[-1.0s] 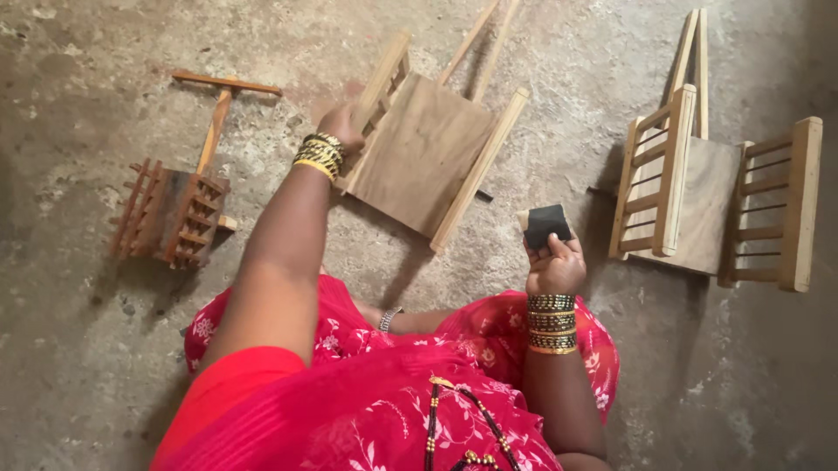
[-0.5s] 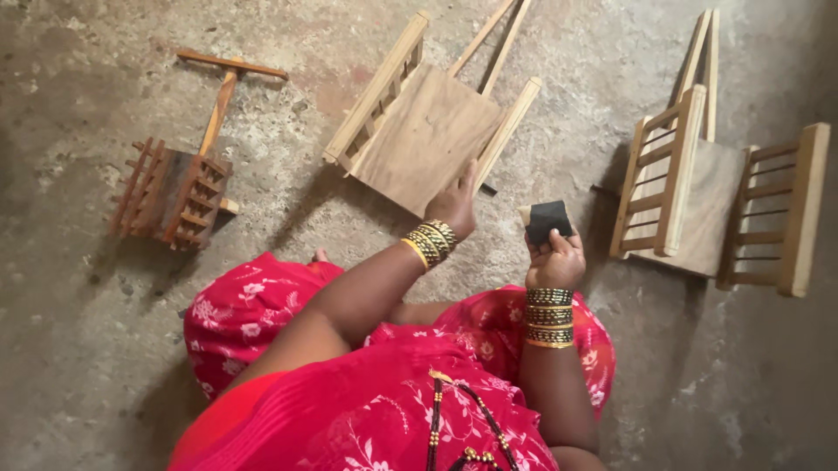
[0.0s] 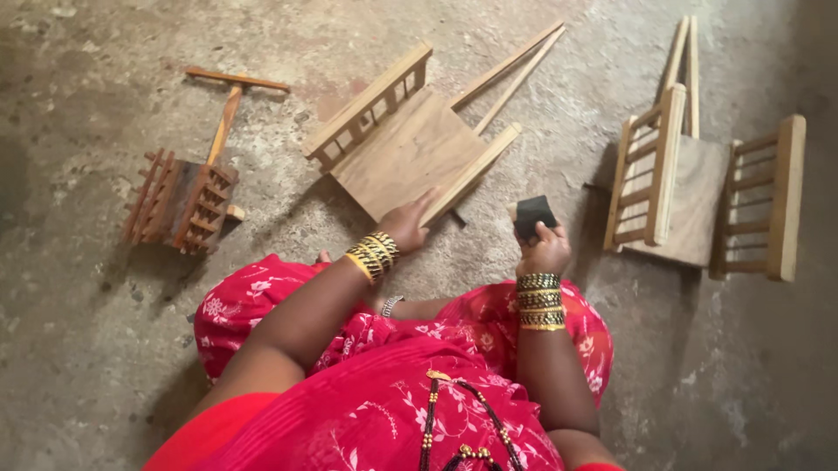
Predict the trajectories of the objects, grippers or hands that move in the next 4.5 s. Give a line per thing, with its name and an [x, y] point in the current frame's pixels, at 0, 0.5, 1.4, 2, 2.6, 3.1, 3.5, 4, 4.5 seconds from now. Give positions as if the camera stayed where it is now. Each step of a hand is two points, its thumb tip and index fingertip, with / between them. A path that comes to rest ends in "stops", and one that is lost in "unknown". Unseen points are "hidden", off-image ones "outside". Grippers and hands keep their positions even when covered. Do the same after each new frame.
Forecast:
light wooden toy cart: [410, 154] [402, 165] [399, 179] [397, 177] [397, 177] [395, 178] [396, 179] [398, 178] [389, 182]
black sandpaper piece: [532, 216] [524, 234] [442, 231] [444, 206] [419, 218] [465, 183] [487, 175] [441, 201] [432, 142]
left hand: [426, 232]/[435, 185] [388, 258]/[394, 218] [391, 259]/[385, 237] [390, 261]/[389, 245] [391, 259]/[391, 240] [396, 259]/[390, 244] [395, 261]/[390, 244] [403, 263]/[399, 244] [409, 271]/[404, 244]
right hand: [541, 226]/[545, 213] [527, 238]/[530, 226] [450, 237]/[443, 221] [448, 220]/[447, 219] [428, 234]/[419, 224] [465, 202]/[458, 191] [491, 190]/[477, 182] [446, 219]/[437, 213] [425, 147]/[417, 138]

